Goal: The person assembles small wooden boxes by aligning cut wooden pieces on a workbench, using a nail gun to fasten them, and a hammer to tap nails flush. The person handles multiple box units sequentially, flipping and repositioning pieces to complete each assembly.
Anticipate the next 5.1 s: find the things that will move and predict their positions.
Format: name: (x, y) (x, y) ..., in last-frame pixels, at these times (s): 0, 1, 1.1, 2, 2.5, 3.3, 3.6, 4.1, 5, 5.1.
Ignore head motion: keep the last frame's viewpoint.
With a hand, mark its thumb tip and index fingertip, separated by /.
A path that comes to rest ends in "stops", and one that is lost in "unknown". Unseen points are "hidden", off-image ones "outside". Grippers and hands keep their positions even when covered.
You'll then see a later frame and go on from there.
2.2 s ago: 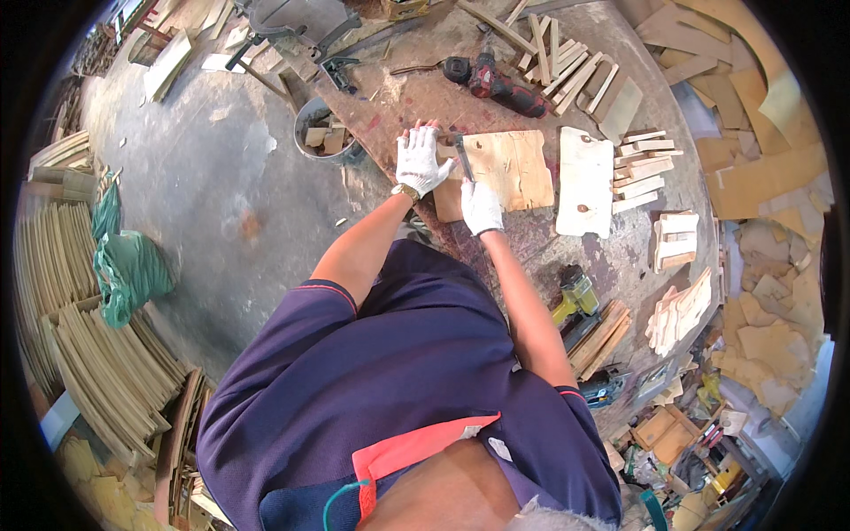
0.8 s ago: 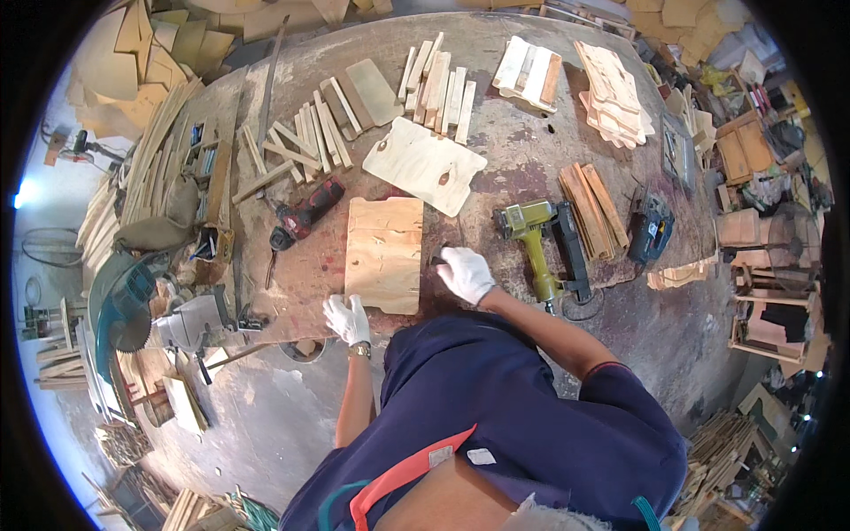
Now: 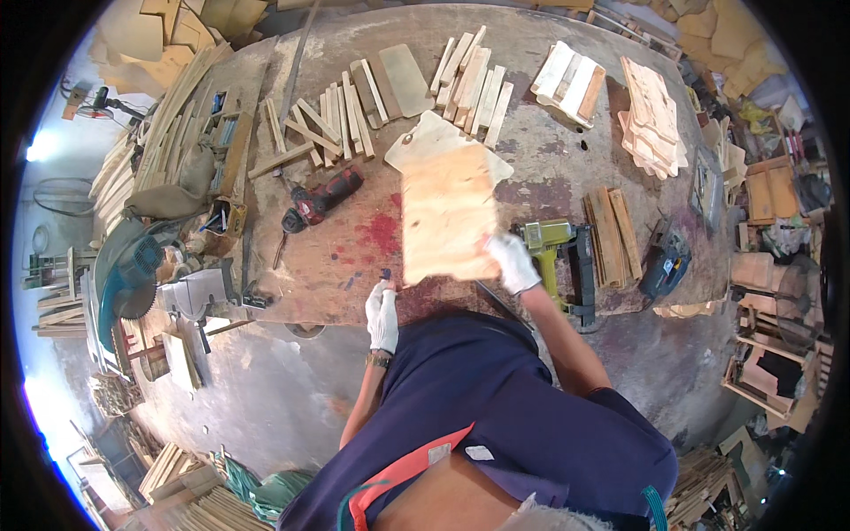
metal claw hammer: (493, 299) (493, 299) (493, 299) (469, 273) (494, 210) (498, 226) (497, 229) (502, 216) stops
tan plywood panel: (449, 215) (581, 88) stops
pale plywood panel with two knots: (436, 138) (437, 171) (435, 177) (352, 269) (404, 258) (439, 250) stops
left hand: (387, 286)/(389, 283) (410, 253)/(415, 246) (405, 251)/(409, 245) (332, 288)/(339, 280) (394, 293)/(400, 304) (395, 269)/(368, 248) (395, 287)/(364, 259) (400, 297)/(377, 278) (394, 290)/(370, 268) (393, 290)/(370, 268)
right hand: (484, 233)/(476, 238) (478, 196)/(503, 172) (470, 205)/(493, 187) (476, 282)/(485, 273) (481, 236)/(489, 217) (528, 261)/(526, 241) (503, 273)/(513, 257) (508, 262)/(511, 249) (459, 111)/(482, 105) (456, 105)/(480, 99)

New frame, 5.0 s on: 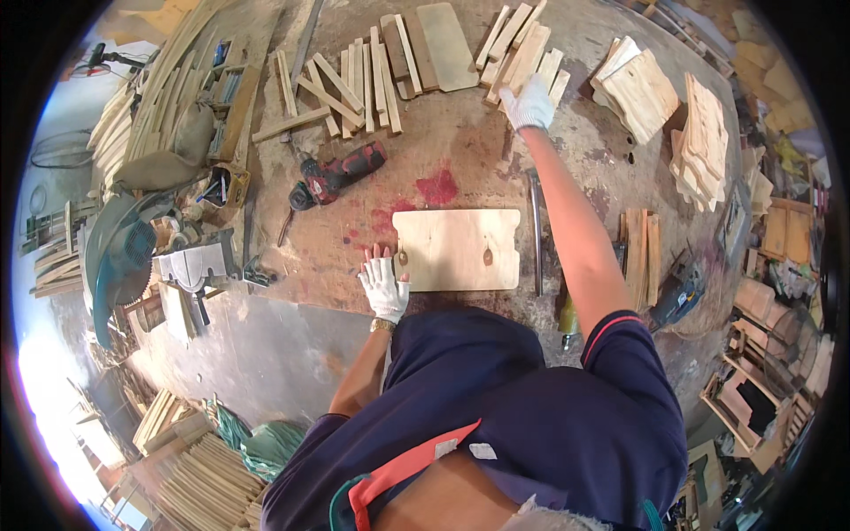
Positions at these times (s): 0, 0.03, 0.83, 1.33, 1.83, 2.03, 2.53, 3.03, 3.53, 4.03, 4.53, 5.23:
pale plywood panel with two knots: (457, 250) (457, 250) (457, 250) (457, 250) (457, 250) (457, 250) (457, 250) (457, 250) (457, 250) (445, 226) (444, 248) (438, 250)
pale wooden strip: (523, 80) (522, 79) (448, 254) (454, 246) (456, 228) (456, 227) (455, 226) (454, 226) (453, 240) (443, 217) (445, 245) (438, 248)
left hand: (407, 272)/(384, 246) (407, 272)/(384, 246) (392, 256)/(375, 236) (409, 266)/(403, 269) (407, 243)/(403, 245) (405, 243)/(402, 240) (406, 241)/(404, 236) (406, 242)/(404, 241) (401, 253)/(390, 245) (403, 238)/(393, 217) (453, 279)/(440, 251) (397, 277)/(387, 268)
right hand: (505, 88)/(532, 85) (502, 81)/(530, 78) (492, 282)/(491, 260) (505, 242)/(505, 235) (506, 228)/(509, 224) (508, 229)/(508, 225) (507, 229)/(509, 225) (506, 229)/(508, 224) (504, 265)/(505, 272) (482, 234)/(485, 244) (462, 185)/(469, 177) (503, 248)/(506, 240)

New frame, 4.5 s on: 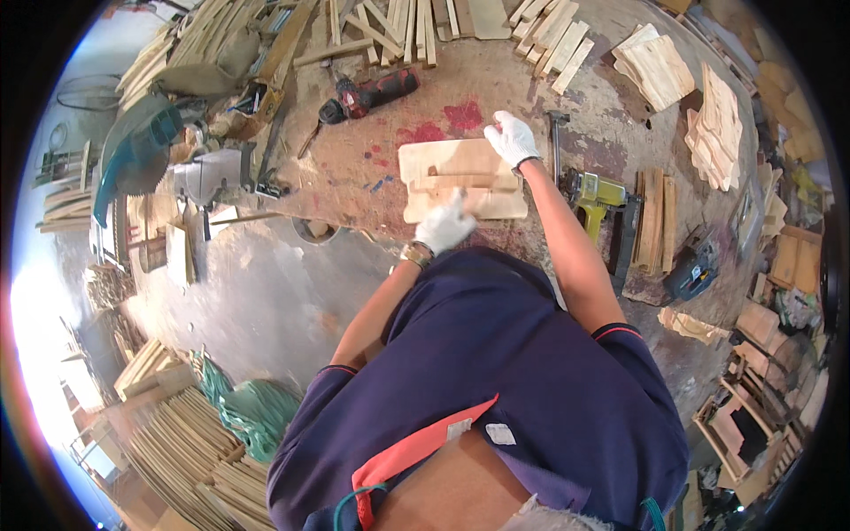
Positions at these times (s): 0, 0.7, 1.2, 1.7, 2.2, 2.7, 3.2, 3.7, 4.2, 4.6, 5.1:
left hand: (468, 217)/(458, 189) (410, 209)/(402, 198) (414, 211)/(407, 202) (413, 212)/(406, 209) (413, 210)/(406, 207) (414, 211)/(407, 205) (412, 210)/(406, 204) (408, 203)/(402, 205) (417, 187)/(402, 197) stops
right hand: (486, 128)/(494, 124) (520, 195)/(524, 188) (514, 192)/(518, 188) (512, 192)/(516, 187) (511, 193)/(516, 188) (513, 192)/(518, 188) (511, 192)/(516, 188) (512, 183)/(520, 188) (511, 182)/(523, 183) stops

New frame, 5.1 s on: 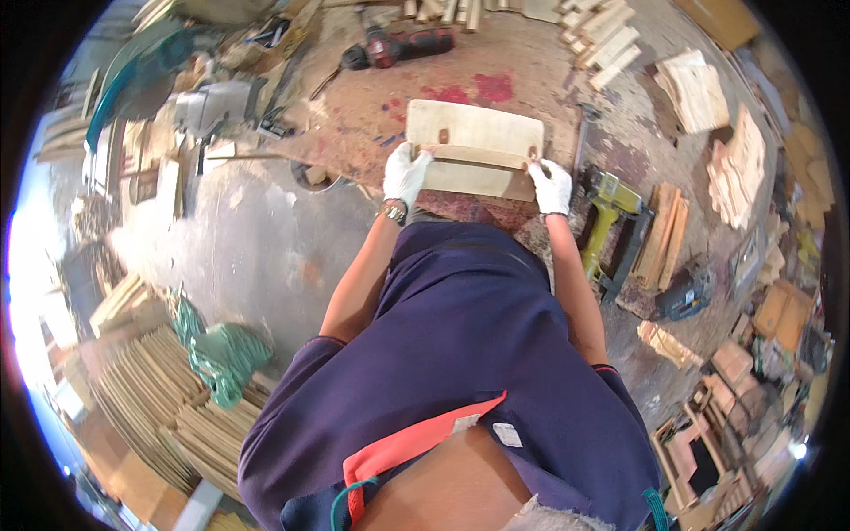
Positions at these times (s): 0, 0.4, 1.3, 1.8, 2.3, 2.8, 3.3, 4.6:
yellow-green nail gun: (612, 222) (611, 219) (575, 197) (541, 184) (508, 171) (597, 195) (593, 201) (614, 200)
pale wooden strip: (471, 155) (475, 155) (472, 155) (463, 154) (445, 151) (456, 155) (475, 133) (473, 132)
left hand: (430, 150)/(417, 160) (423, 148)/(415, 155) (434, 152)/(417, 161) (437, 150)/(421, 156) (430, 152)/(418, 150) (407, 153)/(400, 161) (420, 131)/(414, 141) (423, 14)/(423, 19)
right hand: (530, 164)/(536, 164) (596, 204)/(619, 204) (562, 213)/(559, 202) (534, 205)/(532, 196) (503, 193)/(500, 184) (575, 210)/(583, 196) (573, 208)/(614, 192) (591, 210)/(620, 203)

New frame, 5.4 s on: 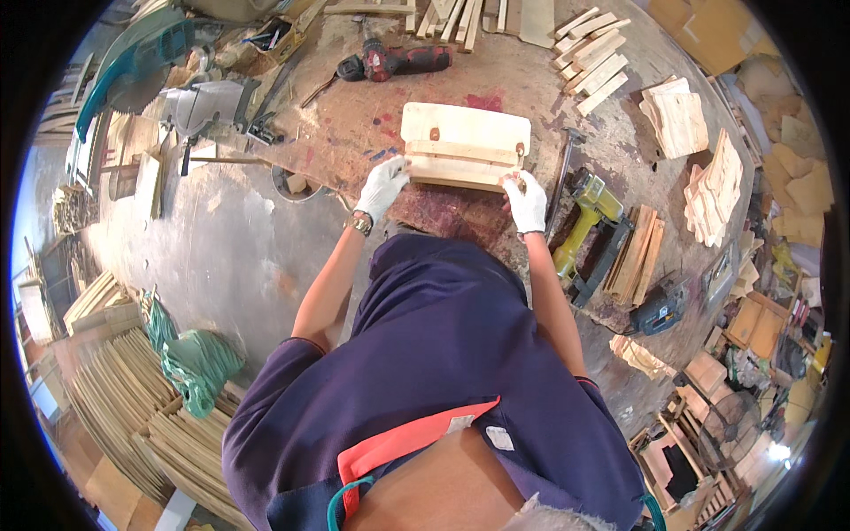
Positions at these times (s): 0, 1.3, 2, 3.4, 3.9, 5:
yellow-green nail gun: (592, 223) (592, 223) (592, 223) (590, 216) (572, 229) (536, 215)
left hand: (407, 174)/(410, 167) (396, 163)/(390, 167) (419, 172)/(404, 170) (422, 174)/(404, 171) (425, 173)/(401, 169) (430, 174)/(406, 166)
right hand: (507, 180)/(514, 171) (509, 194)/(512, 180) (510, 193)/(513, 177) (572, 218)/(612, 216) (557, 241)/(554, 239) (520, 235)/(521, 223)

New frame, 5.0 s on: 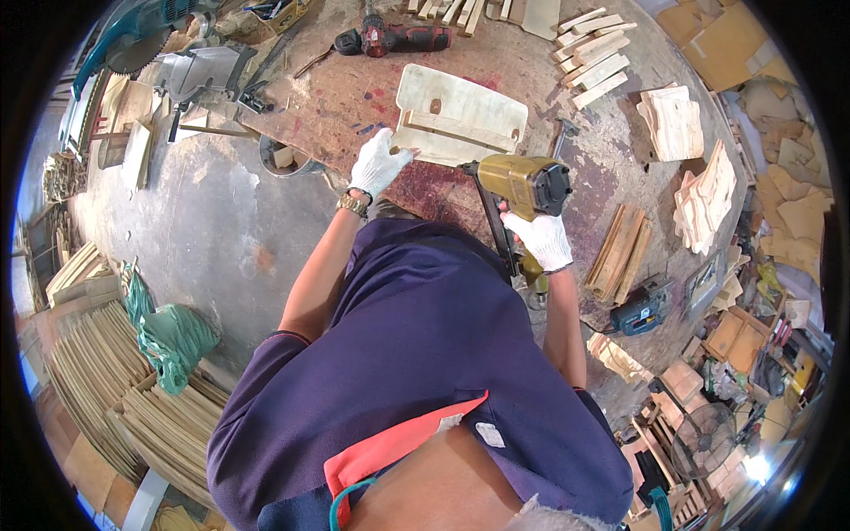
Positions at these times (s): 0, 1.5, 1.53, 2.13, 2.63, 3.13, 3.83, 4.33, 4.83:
pale plywood panel with two knots: (458, 119) (444, 168) (444, 170) (446, 151) (433, 142) stops
yellow-green nail gun: (522, 199) (577, 223) (576, 219) (568, 217) stops
pale wooden strip: (458, 130) (397, 167) (400, 168) (456, 138) (432, 137) stops
narrow pale wooden strip: (441, 155) (390, 159) (392, 159) (478, 112) (435, 107) stops
brown wooden strip: hidden hidden hidden (613, 238) (456, 161) (428, 176) stops
left hand: (417, 152)/(393, 143) (396, 135)/(407, 112) (410, 132)/(425, 111) (481, 111)/(486, 88) (358, 155)/(354, 143) (371, 184)/(371, 168) (376, 184)/(374, 166) (369, 168)/(361, 166) (381, 162)/(375, 165)
right hand: (504, 219)/(506, 208) (558, 229)/(592, 215) (553, 228)/(588, 213) (596, 269)/(609, 272) (501, 201)/(508, 184) (482, 187)/(488, 164) stops

